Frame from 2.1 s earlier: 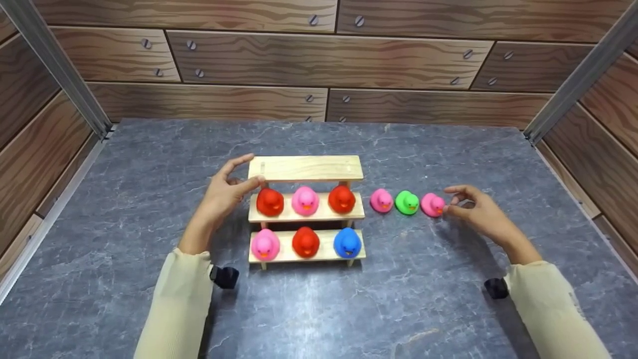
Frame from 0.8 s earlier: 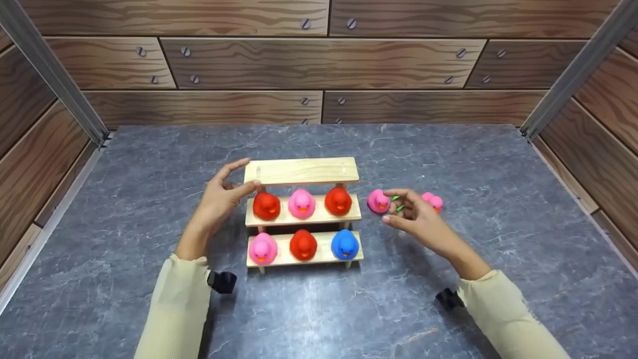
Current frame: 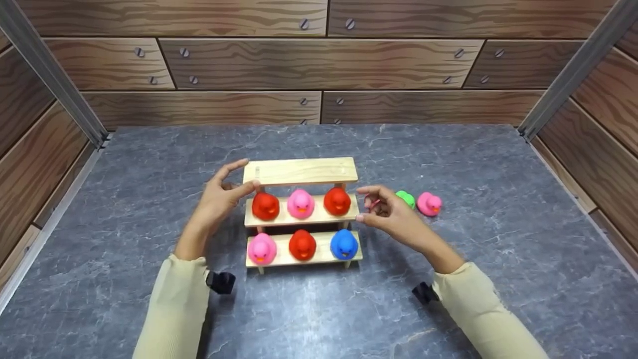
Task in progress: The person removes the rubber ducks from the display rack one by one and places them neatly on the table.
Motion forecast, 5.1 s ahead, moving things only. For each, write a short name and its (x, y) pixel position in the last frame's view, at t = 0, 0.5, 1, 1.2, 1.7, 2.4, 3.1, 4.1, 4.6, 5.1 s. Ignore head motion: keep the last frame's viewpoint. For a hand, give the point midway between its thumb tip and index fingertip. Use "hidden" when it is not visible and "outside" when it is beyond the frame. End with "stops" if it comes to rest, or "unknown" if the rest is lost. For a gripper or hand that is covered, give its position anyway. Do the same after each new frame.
red rubber duck: (337, 201) (337, 201) (337, 201) (338, 202) (337, 202) (348, 202) (375, 200) (389, 213) (389, 223) (388, 226)
right hand: (365, 209) (352, 209) (349, 208) (348, 207) (347, 207) (359, 209) (385, 209) (400, 222) (400, 230) (397, 230)

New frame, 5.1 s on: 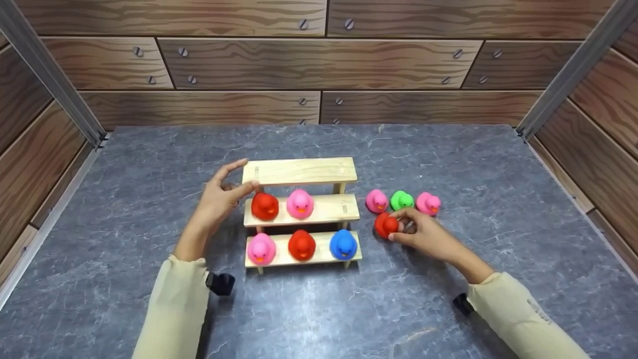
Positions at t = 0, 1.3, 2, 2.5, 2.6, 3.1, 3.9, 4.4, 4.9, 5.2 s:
right hand: (396, 230) (394, 233) (399, 226) (404, 218) (405, 217) (398, 220) (371, 217) (349, 214) (324, 214) (318, 215)

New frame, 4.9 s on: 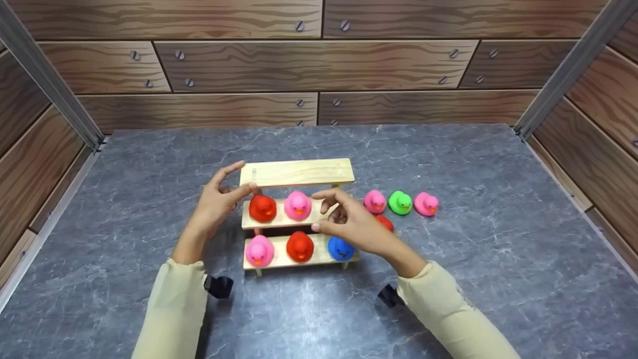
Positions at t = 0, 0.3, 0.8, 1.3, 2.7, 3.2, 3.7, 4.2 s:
pink rubber duck: (297, 205) (297, 205) (297, 205) (297, 206) (327, 207) (363, 202) (390, 204) (404, 210)
right hand: (322, 215) (315, 216) (312, 212) (308, 212) (340, 216) (375, 209) (400, 211) (415, 216)

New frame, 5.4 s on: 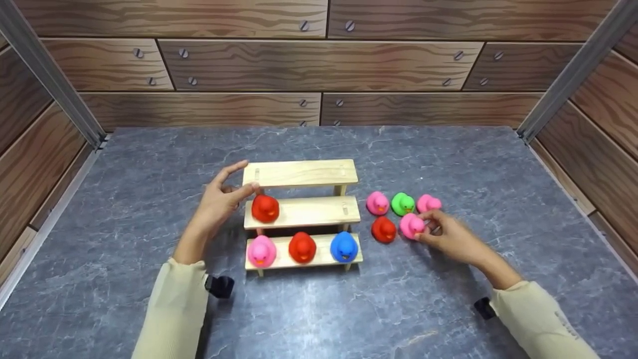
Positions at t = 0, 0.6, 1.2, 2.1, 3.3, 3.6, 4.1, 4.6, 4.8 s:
right hand: (423, 232) (421, 234) (421, 234) (423, 227) (379, 220) (365, 219) (336, 219) (314, 219) (309, 217)

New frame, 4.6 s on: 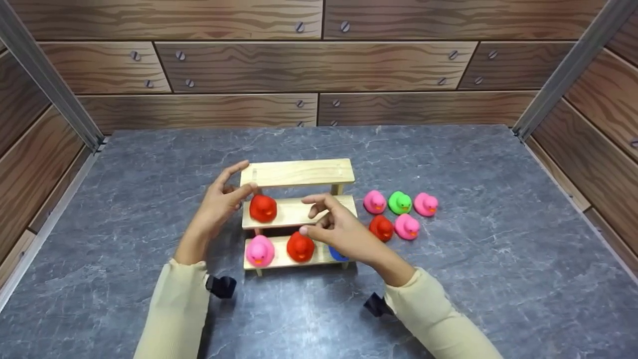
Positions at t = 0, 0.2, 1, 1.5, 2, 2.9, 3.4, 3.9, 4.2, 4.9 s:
red rubber duck: (263, 208) (263, 208) (263, 208) (263, 208) (263, 209) (272, 208) (296, 203) (343, 193) (366, 187) (407, 188)
right hand: (312, 218) (306, 216) (285, 216) (278, 212) (275, 214) (284, 213) (309, 210) (356, 200) (378, 195) (416, 197)

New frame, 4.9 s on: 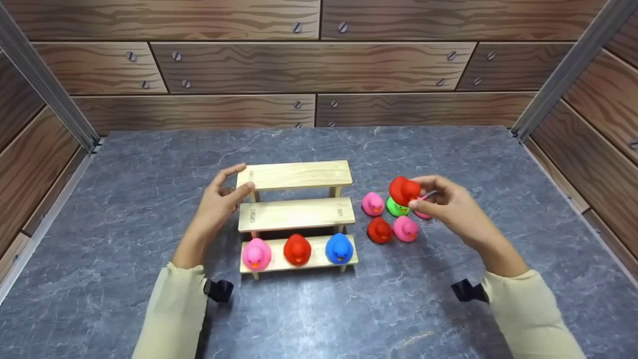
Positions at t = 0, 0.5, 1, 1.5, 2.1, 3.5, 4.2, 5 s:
red rubber duck: (405, 190) (422, 198) (430, 210) (434, 218) (432, 225) stops
right hand: (414, 199) (432, 205) (439, 217) (443, 223) (442, 229) (441, 233) (430, 230) (394, 245)

